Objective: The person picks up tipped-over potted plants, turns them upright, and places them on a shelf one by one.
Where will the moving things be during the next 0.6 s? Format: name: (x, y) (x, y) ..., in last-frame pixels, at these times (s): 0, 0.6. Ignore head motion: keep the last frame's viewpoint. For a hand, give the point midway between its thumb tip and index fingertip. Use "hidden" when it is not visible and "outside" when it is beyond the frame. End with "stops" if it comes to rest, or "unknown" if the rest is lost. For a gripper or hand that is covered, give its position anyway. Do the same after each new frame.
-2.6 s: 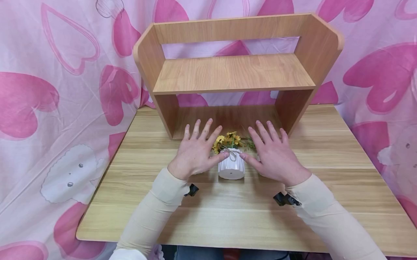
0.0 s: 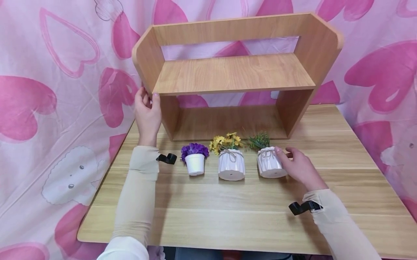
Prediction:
right hand: (284, 148) (279, 157)

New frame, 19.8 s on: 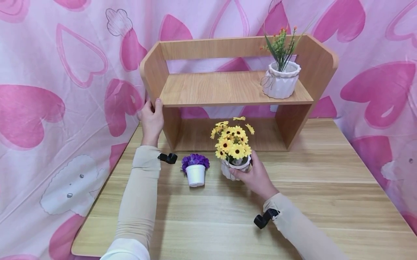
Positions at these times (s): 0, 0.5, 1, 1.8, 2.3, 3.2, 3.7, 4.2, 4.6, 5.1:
white ribbed pot with yellow flowers: (235, 155) (235, 146) (235, 132) (240, 99) (242, 82) (235, 77) (233, 73) stops
right hand: (236, 159) (237, 151) (236, 136) (240, 102) (243, 85) (237, 79) (235, 75) (235, 73) (238, 71) (253, 87)

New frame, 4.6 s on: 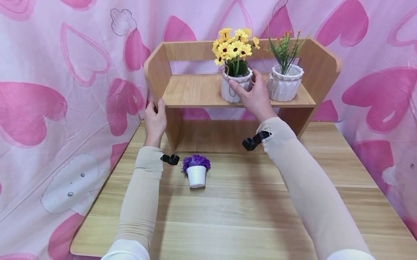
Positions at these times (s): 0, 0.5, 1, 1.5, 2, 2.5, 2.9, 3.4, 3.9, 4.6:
right hand: (242, 73) (256, 89) (246, 112) (232, 133) (221, 150) (211, 163) (207, 168) (201, 167) (198, 172) (199, 168)

